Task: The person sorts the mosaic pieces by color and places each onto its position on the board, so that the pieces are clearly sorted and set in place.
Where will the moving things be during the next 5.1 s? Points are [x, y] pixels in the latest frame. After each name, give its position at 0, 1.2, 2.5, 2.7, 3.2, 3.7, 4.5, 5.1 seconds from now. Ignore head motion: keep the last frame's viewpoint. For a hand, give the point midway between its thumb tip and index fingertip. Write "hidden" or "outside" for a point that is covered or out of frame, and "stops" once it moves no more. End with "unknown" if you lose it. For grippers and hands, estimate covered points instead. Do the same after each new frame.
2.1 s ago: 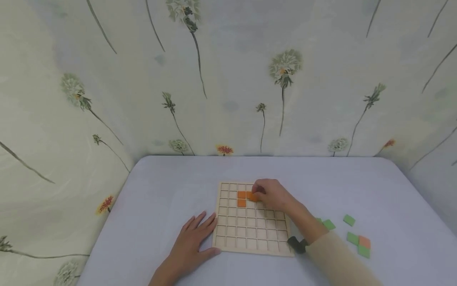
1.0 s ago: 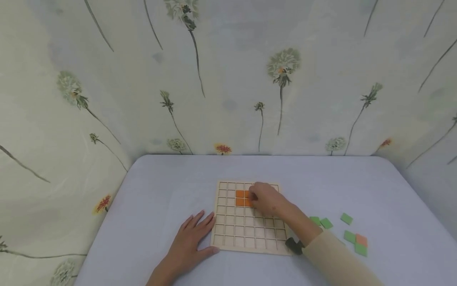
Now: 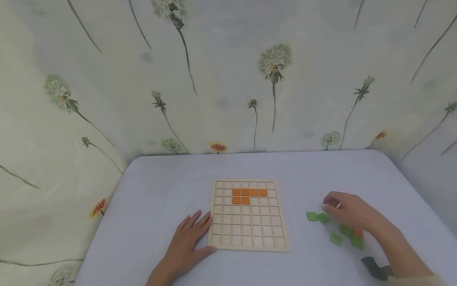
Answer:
orange square tile: [358, 234] hidden [261, 194] [253, 195] [254, 196] [253, 201] stops
right hand: [328, 205] [358, 234] [266, 190] [262, 191] [262, 191] [263, 196] [288, 195] [332, 202]

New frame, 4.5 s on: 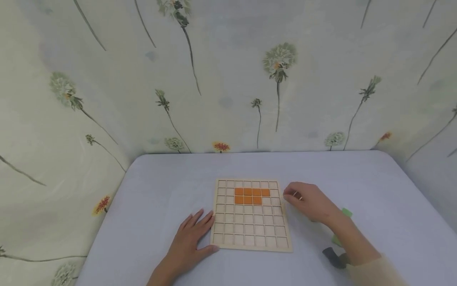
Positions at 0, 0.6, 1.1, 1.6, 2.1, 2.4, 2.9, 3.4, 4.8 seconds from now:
green square tile: [348, 231] [348, 231] [348, 231] [345, 229] [312, 210] [275, 205] [241, 212] [238, 218] [239, 218]
right hand: [291, 196] [336, 203] [349, 224] [349, 224] [318, 206] [284, 201] [250, 206] [247, 213] [253, 212]

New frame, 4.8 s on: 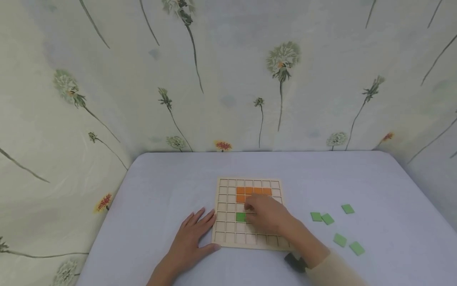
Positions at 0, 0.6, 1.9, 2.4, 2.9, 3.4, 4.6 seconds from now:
green square tile: [316, 216] hidden [315, 216] [304, 213] [267, 208] [251, 211] [249, 217]
right hand: [254, 211] [294, 205] [321, 214] [311, 208] [277, 204] [261, 206] [263, 212]

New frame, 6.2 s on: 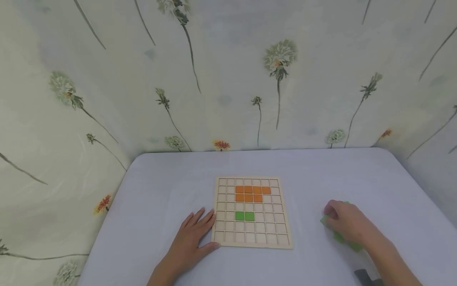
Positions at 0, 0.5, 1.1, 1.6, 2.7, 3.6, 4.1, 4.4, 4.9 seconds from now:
green square tile: [325, 220] [312, 210] [271, 203] [259, 213] stops
right hand: [329, 214] [317, 204] [278, 199] [265, 205] [266, 211] [280, 208] [298, 211] [314, 214] [335, 224]

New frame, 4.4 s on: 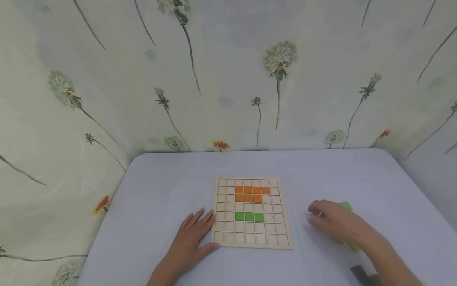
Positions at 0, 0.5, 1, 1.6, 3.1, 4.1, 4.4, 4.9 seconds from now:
green square tile: [337, 240] [337, 238] [336, 236] [333, 235] [269, 214] [268, 217] stops
right hand: [313, 215] [334, 224] [339, 231] [335, 227] [276, 209] [276, 212] [279, 212] [287, 212]

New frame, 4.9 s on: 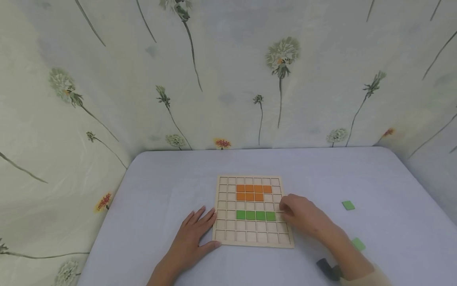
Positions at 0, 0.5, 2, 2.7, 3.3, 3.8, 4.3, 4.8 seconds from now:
green square tile: [358, 244] hidden [357, 243] [338, 236] [297, 220] [259, 216] [242, 218] [240, 223]
right hand: [289, 211] [309, 213] [358, 241] [342, 229] [303, 215] [266, 210] [250, 214] [247, 216]

